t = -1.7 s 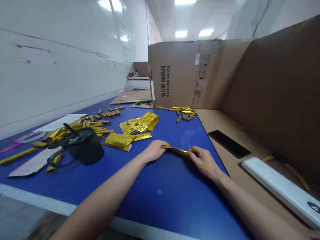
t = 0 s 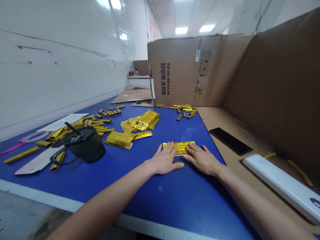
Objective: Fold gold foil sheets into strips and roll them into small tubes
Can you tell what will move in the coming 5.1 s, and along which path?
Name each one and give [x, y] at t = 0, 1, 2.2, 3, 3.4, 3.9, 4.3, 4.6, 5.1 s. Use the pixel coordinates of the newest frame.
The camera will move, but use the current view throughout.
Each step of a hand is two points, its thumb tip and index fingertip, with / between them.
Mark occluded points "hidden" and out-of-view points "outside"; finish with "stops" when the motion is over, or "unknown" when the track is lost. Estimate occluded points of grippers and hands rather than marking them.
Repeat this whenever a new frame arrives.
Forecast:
gold foil sheet with brown paper backing: [178, 148] [185, 148] [170, 152] [177, 147] [181, 145] [185, 154] [188, 162] [188, 162] [188, 165]
left hand: [184, 163]/[177, 146] [195, 188]/[188, 157] [179, 156]/[183, 148] [168, 146]/[168, 144] [170, 147]/[174, 147] [190, 169]/[184, 169] [190, 174]/[192, 167] [189, 175]/[188, 153] [180, 158]/[178, 158]
right hand: [183, 158]/[184, 149] [181, 157]/[179, 148] [175, 176]/[179, 164] [191, 151]/[189, 143] [195, 148]/[191, 147] [195, 152]/[189, 151] [189, 162]/[186, 148] [190, 162]/[187, 146] [191, 155]/[191, 143]

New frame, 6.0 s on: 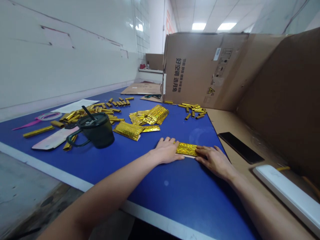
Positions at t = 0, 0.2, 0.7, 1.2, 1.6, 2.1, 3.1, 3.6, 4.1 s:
left hand: [186, 158]/[180, 144] [184, 154]/[180, 144] [183, 156]/[184, 152] [180, 153]/[182, 151] [182, 152]/[185, 152] [181, 150]/[184, 150] [175, 146]/[172, 146] [176, 145]/[173, 143] [186, 154]/[183, 153]
right hand: [196, 158]/[193, 151] [198, 154]/[195, 153] [201, 150]/[198, 153] [204, 145]/[203, 151] [204, 144]/[204, 146] [199, 157]/[197, 152] [202, 152]/[205, 156] [203, 152]/[204, 155] [205, 153]/[203, 155]

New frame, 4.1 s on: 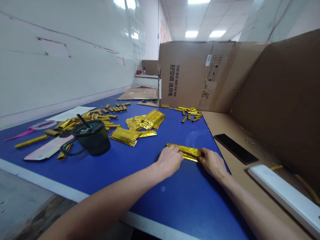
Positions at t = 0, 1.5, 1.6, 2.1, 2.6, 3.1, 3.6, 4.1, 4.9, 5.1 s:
left hand: [182, 157]/[179, 157] [179, 156]/[173, 144] [179, 156]/[172, 142] [177, 153]/[171, 141] [179, 156]/[175, 144] [178, 155]/[176, 144] unknown
right hand: [201, 156]/[200, 158] [178, 179]/[177, 167] [174, 183]/[174, 169] [171, 186]/[174, 176] [182, 169]/[179, 170] [181, 170]/[177, 162] [183, 165]/[180, 165] [181, 167]/[181, 169] [177, 176]/[172, 167] [173, 186]/[171, 168]

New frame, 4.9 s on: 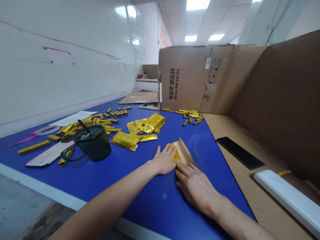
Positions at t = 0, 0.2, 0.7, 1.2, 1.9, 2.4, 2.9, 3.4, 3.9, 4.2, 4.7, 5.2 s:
gold foil sheet with brown paper backing: [181, 155] [181, 157] [182, 150] [185, 153] [182, 149] [181, 161] [183, 168] [185, 165] [185, 166] [187, 166] [189, 168] [190, 168]
left hand: [178, 161]/[177, 147] [181, 159]/[177, 146] [184, 169]/[175, 151] [190, 186]/[183, 162] [181, 162]/[174, 150] [185, 164]/[179, 148] [186, 177]/[190, 159] [190, 167]/[181, 172] [186, 168]/[183, 171] [187, 167]/[182, 170] [189, 168]/[184, 172] [184, 173]/[186, 169]
right hand: [179, 182]/[174, 172] [175, 193]/[173, 173] [195, 161]/[195, 163] [183, 171]/[178, 163] [186, 172]/[188, 162] [190, 166]/[183, 164] [198, 167]/[191, 168] [199, 175]/[194, 178] [200, 163]/[203, 166] [202, 162]/[205, 163] [203, 168]/[207, 170] [201, 167]/[205, 170]

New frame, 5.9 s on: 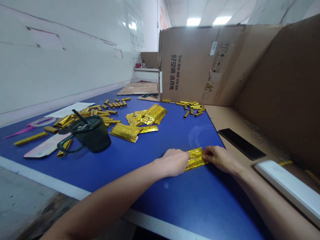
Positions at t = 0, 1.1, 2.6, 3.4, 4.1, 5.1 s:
gold foil sheet with brown paper backing: [191, 159] [192, 164] [192, 163] [192, 163] [193, 167] [195, 170]
left hand: [187, 164]/[186, 161] [188, 166]/[193, 162] [186, 166]/[189, 156] [186, 165]/[197, 158] [187, 168]/[195, 162] [193, 175]/[195, 167]
right hand: [204, 156]/[206, 158] [198, 163]/[199, 161] [199, 165]/[194, 157] [202, 151]/[204, 148] [203, 148]/[206, 154] [201, 152]/[206, 158]

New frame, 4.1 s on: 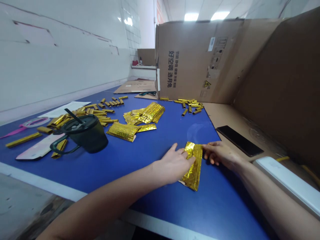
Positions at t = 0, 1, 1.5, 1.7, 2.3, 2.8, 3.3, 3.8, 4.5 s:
left hand: [186, 167]/[194, 160] [191, 173]/[194, 165] [191, 174]/[200, 166] [191, 173]/[198, 167] [191, 176]/[196, 166] [191, 189]/[201, 178] [189, 190]/[198, 180] [191, 193]/[199, 182] [193, 195]/[198, 183]
right hand: [201, 146]/[204, 152] [200, 150]/[204, 156] [201, 150]/[206, 156] [201, 147]/[203, 151] [193, 154]/[187, 153] [193, 156]/[187, 152] [192, 157]/[188, 147] [193, 158]/[188, 147] [194, 148]/[195, 136]

